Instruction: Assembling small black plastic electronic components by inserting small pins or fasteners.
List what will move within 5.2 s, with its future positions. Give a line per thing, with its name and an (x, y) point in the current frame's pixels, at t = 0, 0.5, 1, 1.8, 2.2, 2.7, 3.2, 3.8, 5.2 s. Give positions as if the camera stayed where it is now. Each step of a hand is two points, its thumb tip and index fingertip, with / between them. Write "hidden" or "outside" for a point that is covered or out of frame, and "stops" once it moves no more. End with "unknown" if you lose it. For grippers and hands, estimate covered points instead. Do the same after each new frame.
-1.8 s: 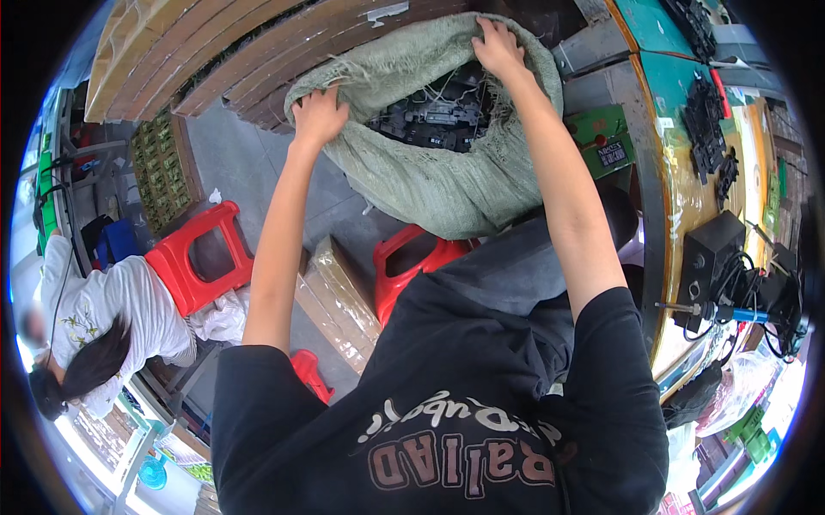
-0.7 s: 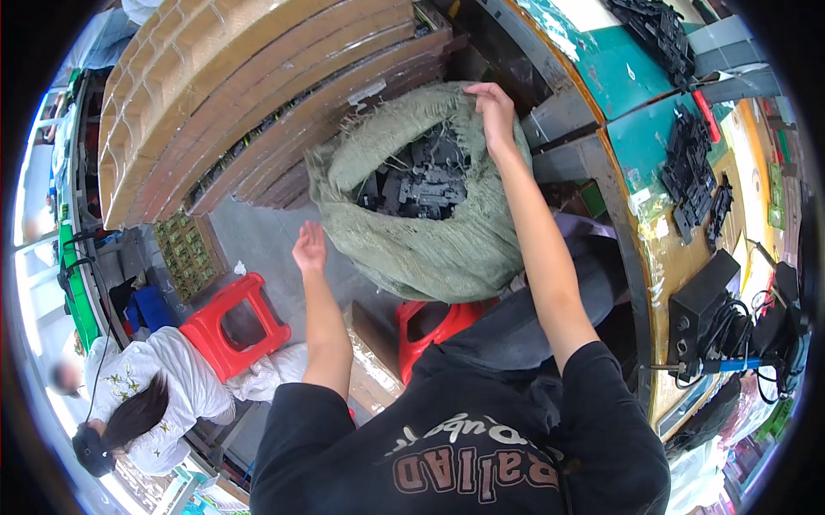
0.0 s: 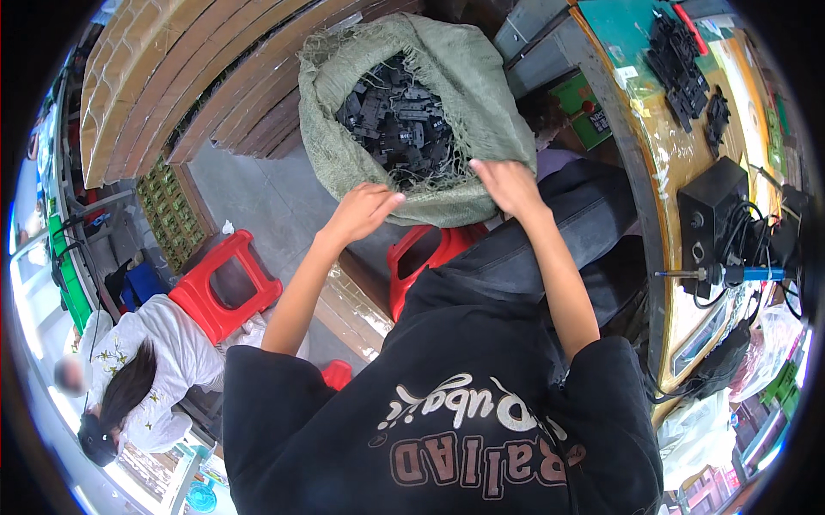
bunch of black plastic chassis: hidden hidden hidden hidden hidden (396, 129) (399, 125) (398, 125) (437, 215)
left hand: (402, 204)/(390, 202) (423, 220)/(412, 218) (437, 199)/(428, 160) (445, 230)/(446, 216) (407, 144)/(411, 146) (385, 147)/(384, 147) (392, 151)/(397, 150) (436, 141)/(433, 150) (288, 43)/(302, 41)
right hand: (474, 168)/(487, 178) (527, 157)/(537, 140) (468, 151)/(459, 133) (421, 131)/(411, 108) (421, 121)/(403, 95) (424, 113)/(385, 90) (422, 99)/(382, 84) (400, 90)/(369, 83) (444, 200)/(422, 173)

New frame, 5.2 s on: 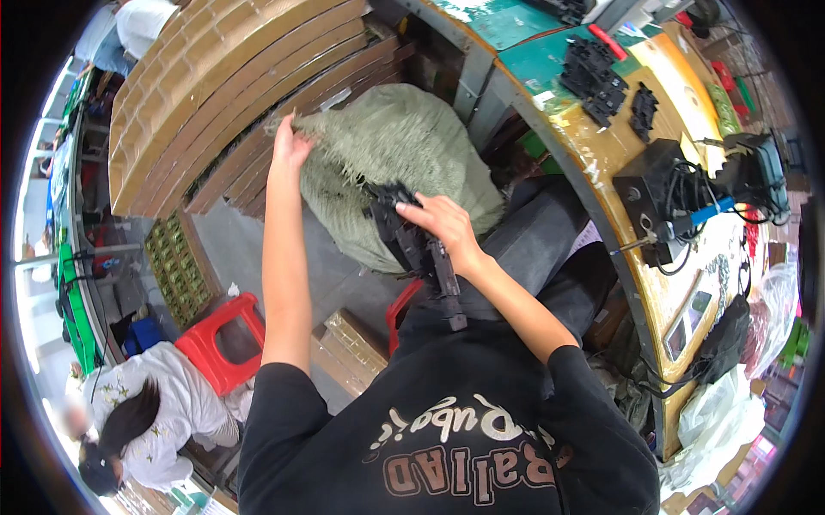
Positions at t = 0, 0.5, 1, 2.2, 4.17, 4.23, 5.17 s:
green woven sack: (397, 174) (389, 185) (390, 178) (388, 181) (393, 182) (391, 184) (387, 188)
bunch of black plastic chassis: (415, 242) (501, 106) (508, 86) (573, 31) (592, 72) stops
left hand: (291, 114)/(302, 113) (371, 165)/(344, 161) (456, 229)/(452, 217) (382, 213)/(374, 199) (316, 167)/(312, 162) (308, 173)/(302, 170) (385, 236)/(384, 216)
right hand: (421, 232)/(399, 207) (470, 115)/(480, 85) (470, 94)/(473, 72) (528, 41)/(524, 10) (384, 186)/(376, 161) (381, 185)/(375, 161) (419, 197)/(410, 188)

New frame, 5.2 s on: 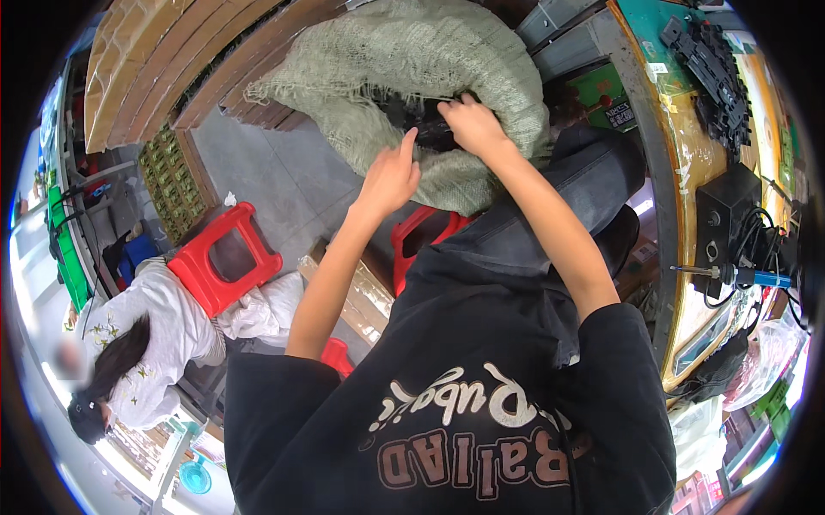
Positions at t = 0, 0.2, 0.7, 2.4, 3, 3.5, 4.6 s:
small stack of black plastic chassis: hidden hidden (438, 140) (415, 244) (587, 120) (564, 108) (534, 108)
black plastic chassis: hidden hidden hidden hidden (400, 130) (291, 184) (680, 51)
left hand: (410, 162)/(413, 138) (411, 210)/(416, 197) (414, 142)/(415, 130) (385, 202)/(385, 175) (382, 138)/(377, 121) (280, 193)/(272, 170) (685, 21)/(723, 41)
right hand: (456, 122)/(446, 110) (467, 119)/(463, 99) (457, 147)/(448, 126) (451, 240)/(427, 203) (547, 139)/(589, 110) (520, 136)/(566, 102) (535, 99)/(532, 84)

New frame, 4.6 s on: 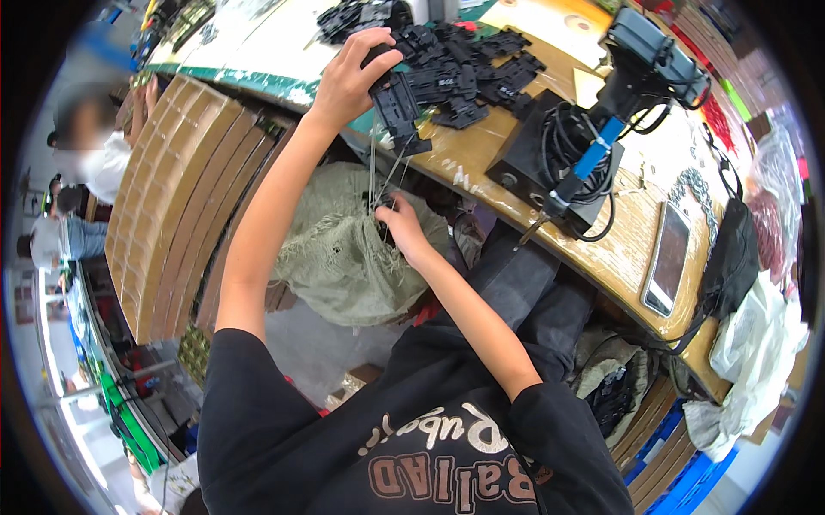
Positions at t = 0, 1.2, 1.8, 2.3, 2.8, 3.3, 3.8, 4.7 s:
small stack of black plastic chassis: (387, 216) (371, 225) (430, 215) (458, 228) (470, 223) (478, 227) (478, 233) (481, 241)
black plastic chassis: (394, 103) (295, 151) (256, 296) (276, 298) (306, 339) (291, 206) hidden hidden
left hand: (386, 73)/(399, 56) (266, 138)/(275, 115) (220, 292)/(223, 273) (270, 327)/(252, 300) (314, 352)/(283, 349) (318, 233)/(298, 238) (451, 67)/(424, 64) (438, 223)/(443, 224)
right hand: (378, 212)/(380, 200) (373, 233)/(371, 230) (431, 226)/(418, 213) (461, 232)/(457, 214) (467, 234)/(465, 219) (478, 231)/(481, 217) (498, 231)/(502, 223) (481, 242)/(477, 238)

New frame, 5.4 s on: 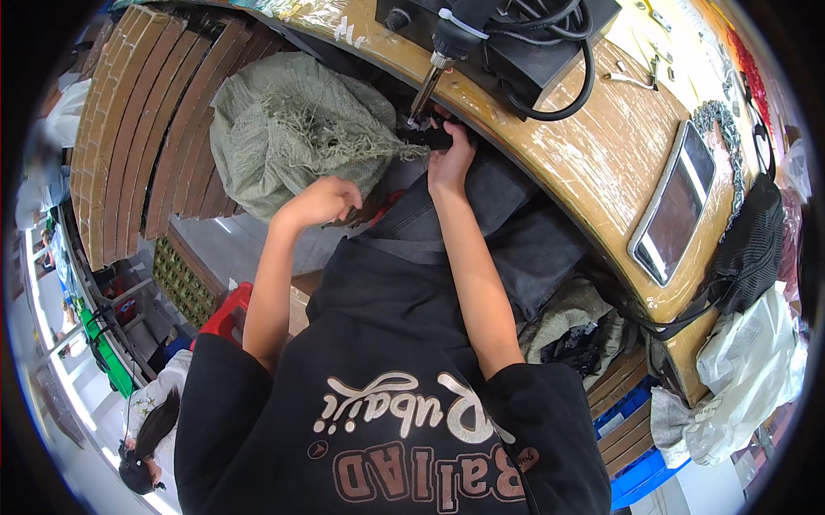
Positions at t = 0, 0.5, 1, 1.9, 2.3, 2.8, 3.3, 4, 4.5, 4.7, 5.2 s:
small stack of black plastic chassis: (428, 133) (425, 126) (400, 150) (307, 258) (295, 242) (306, 242) (227, 150) hidden hidden hidden hidden
black plastic chassis: hidden hidden hidden hidden hidden hidden hidden hidden hidden (318, 157) (540, 273)
small metal pin: hidden hidden hidden hidden hidden hidden hidden (699, 149) (740, 196) (695, 300) (604, 295)
left hand: (355, 202)/(356, 203) (392, 167)/(386, 158) (327, 168)/(332, 155) (264, 253)/(313, 234) (289, 249)/(306, 223) (337, 256)/(331, 220) (227, 108)/(226, 82) outside unknown
right hand: (448, 127)/(450, 114) (438, 116)/(449, 103) (400, 174)/(387, 165) (334, 276)/(316, 229) (320, 273)/(315, 229) (338, 272)/(344, 222) (379, 342)/(369, 269) (703, 146)/(707, 155) (734, 200)/(734, 204) (695, 303)/(702, 293) (600, 303)/(616, 287)

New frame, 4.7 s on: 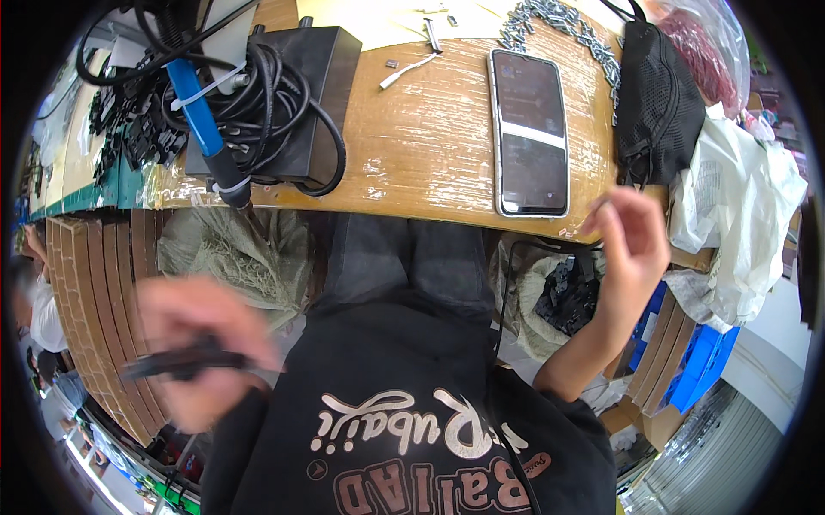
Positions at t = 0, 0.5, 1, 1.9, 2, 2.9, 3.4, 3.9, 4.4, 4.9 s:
black plastic chassis: (191, 360) (426, 284) (400, 281) (383, 343) (384, 343) (384, 360) (386, 369) (390, 378) (333, 358) (309, 306)
small metal pin: (601, 203) (487, 269) (498, 272) (467, 302) (468, 302) (474, 313) (470, 313) (488, 310) hidden hidden
left hand: (230, 376)/(204, 299) (441, 284)/(438, 258) (415, 289)/(405, 258) (376, 361)/(337, 335) (380, 364)/(341, 342) (382, 382)/(354, 364) (391, 394)/(354, 377) (405, 398)/(363, 363) (341, 321)/(372, 315) (289, 270)/(282, 264)
right hand: (601, 206)/(604, 191) (490, 277)/(494, 256) (491, 282)/(502, 262) (472, 310)/(499, 284) (472, 311)/(501, 286) (475, 321)/(505, 317) (472, 321)/(502, 317) (476, 317)/(470, 301) (375, 305)/(361, 287) (326, 324)/(329, 295)

